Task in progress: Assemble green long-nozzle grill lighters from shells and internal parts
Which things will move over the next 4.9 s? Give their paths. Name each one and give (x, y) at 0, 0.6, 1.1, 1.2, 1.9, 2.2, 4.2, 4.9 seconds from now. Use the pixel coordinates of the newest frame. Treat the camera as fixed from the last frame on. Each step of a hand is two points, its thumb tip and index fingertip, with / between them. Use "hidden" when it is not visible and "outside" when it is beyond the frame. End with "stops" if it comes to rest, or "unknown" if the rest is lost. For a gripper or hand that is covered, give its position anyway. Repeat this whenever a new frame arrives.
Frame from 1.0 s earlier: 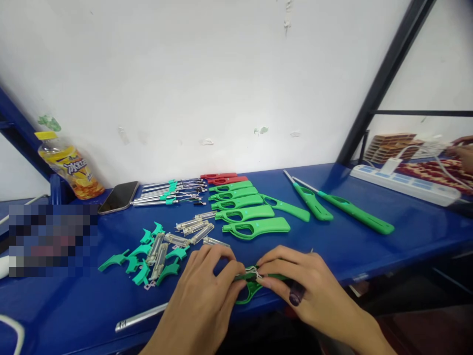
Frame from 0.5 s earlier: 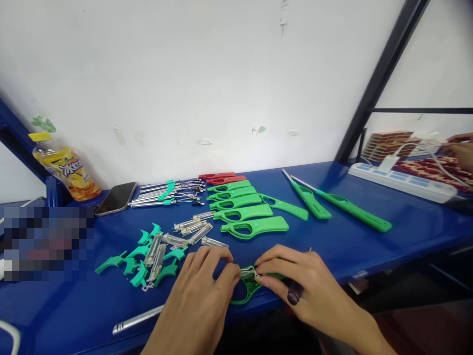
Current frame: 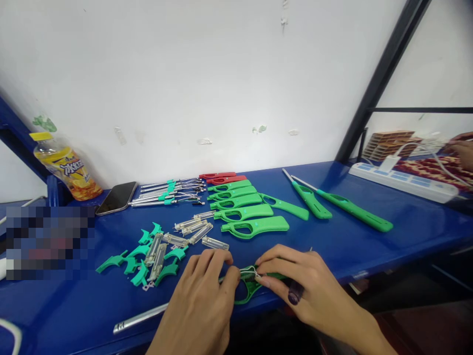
teal plastic trigger: (167, 270) (167, 270) (167, 270) (167, 270) (167, 270) (167, 270) hidden (240, 282)
left hand: (217, 284)/(236, 281) (210, 275)/(226, 279) (210, 276)/(224, 293) (208, 279)/(223, 295) (208, 278)/(225, 288) (214, 277)/(226, 288) unknown

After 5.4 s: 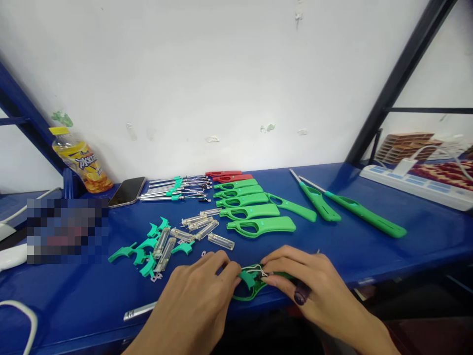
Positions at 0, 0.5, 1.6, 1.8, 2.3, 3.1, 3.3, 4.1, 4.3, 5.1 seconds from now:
left hand: (224, 275)/(235, 282) (211, 281)/(237, 280) (208, 285)/(239, 277) (208, 282)/(239, 276) (212, 274)/(239, 275) (211, 273)/(240, 269) (214, 269)/(241, 268) (224, 272)/(241, 276) (228, 271)/(243, 277) (228, 273)/(247, 274)

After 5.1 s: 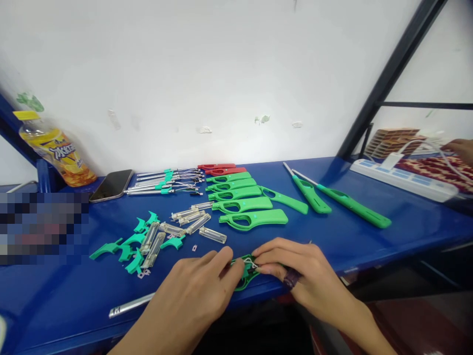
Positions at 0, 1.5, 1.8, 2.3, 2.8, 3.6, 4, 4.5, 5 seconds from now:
open green lighter shell with metal nozzle: (248, 273) (247, 274) (246, 273) (238, 271) (238, 271) (235, 273) (230, 278) stops
clear plastic fuel tank: (213, 235) (213, 235) (213, 235) (213, 235) (213, 235) (213, 235) (212, 237) (214, 233) (212, 219)
left hand: (218, 267)/(238, 267) (209, 277)/(234, 276) (206, 276)/(235, 271) (174, 280)/(199, 277) (174, 274)/(198, 281) (171, 238)/(183, 231) (183, 245)/(191, 246) (186, 243)/(192, 250) (176, 230)/(181, 237)
right hand: (262, 265)/(255, 271) (261, 272)/(258, 280) (257, 275)/(254, 275) (257, 269)/(251, 269) (257, 272)/(250, 269) (263, 255)/(255, 255) (217, 231)/(215, 227) (227, 230)/(220, 229) (210, 225)/(206, 214)

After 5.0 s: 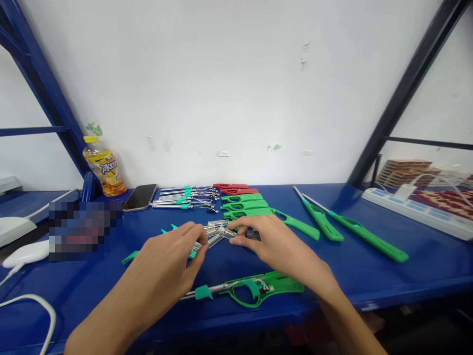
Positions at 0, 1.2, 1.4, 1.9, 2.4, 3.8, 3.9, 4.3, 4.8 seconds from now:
clear plastic fuel tank: (231, 236) (225, 241) (224, 239) (225, 242) (224, 245) (278, 272) (274, 281) (275, 291) (276, 291)
small pale pink clip: hidden (208, 229) (208, 229) (212, 233) (212, 236) (268, 273) (266, 286) (266, 298) (265, 298)
left hand: (202, 242)/(205, 250) (199, 226)/(206, 231) (196, 228)/(205, 234) (190, 230)/(198, 250) (190, 232)/(192, 262) (221, 282)/(225, 294) (221, 283)/(224, 293) (221, 281)/(222, 295) (220, 281)/(224, 290)
right hand: (230, 241)/(226, 230) (226, 247)/(224, 249) (227, 246)/(224, 249) (227, 252)/(226, 257) (230, 255)/(239, 273) (272, 280)/(262, 275) (279, 277)/(257, 275) (278, 270)/(260, 276) (263, 274)/(254, 278)

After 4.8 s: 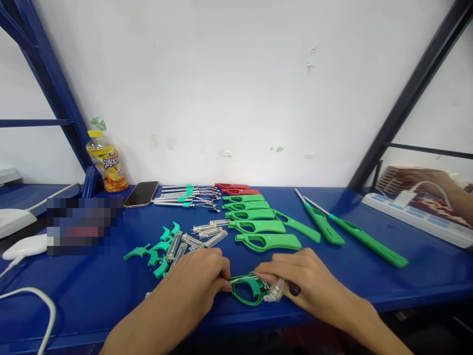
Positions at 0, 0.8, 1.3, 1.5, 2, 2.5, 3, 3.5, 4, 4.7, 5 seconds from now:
open green lighter shell with metal nozzle: (252, 289) (254, 287) (263, 284) stops
clear plastic fuel tank: (277, 291) (274, 281) (278, 255) (278, 251) (279, 256) (279, 257) (279, 257) (279, 260) stops
small pale pink clip: (267, 298) (264, 288) (267, 253) (265, 248) (264, 256) (262, 256) (263, 256) (263, 258) stops
left hand: (221, 280)/(225, 289) (245, 268)/(256, 262) (248, 253)/(258, 255) (250, 253)/(258, 258) (252, 256)/(262, 257) (256, 258)/(268, 261) (255, 255)/(263, 259) (254, 258)/(261, 263) stops
right hand: (266, 273)/(255, 278) (262, 268)/(254, 271) (267, 266)/(262, 241) (274, 256)/(267, 242) (275, 258)/(269, 257) (275, 259)/(267, 255) (278, 261)/(270, 257) (278, 263)/(269, 261) (284, 265)/(269, 267) stops

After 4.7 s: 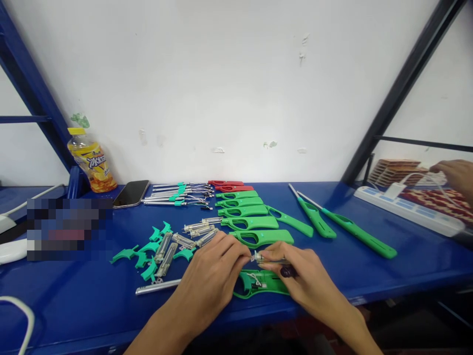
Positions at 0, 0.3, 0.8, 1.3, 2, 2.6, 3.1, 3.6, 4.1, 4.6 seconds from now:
left hand: (245, 254)/(251, 263) (245, 254)/(251, 263) (244, 250)/(248, 258) (245, 253)/(250, 262) (213, 268)/(222, 267) (204, 276)/(213, 276) (204, 275)/(213, 285) (205, 269)/(212, 283) stops
right hand: (276, 264)/(261, 266) (277, 264)/(261, 267) (277, 263)/(259, 260) (278, 263)/(261, 267) (262, 262)/(257, 259) (256, 268)/(252, 266) (258, 262)/(255, 257) stops

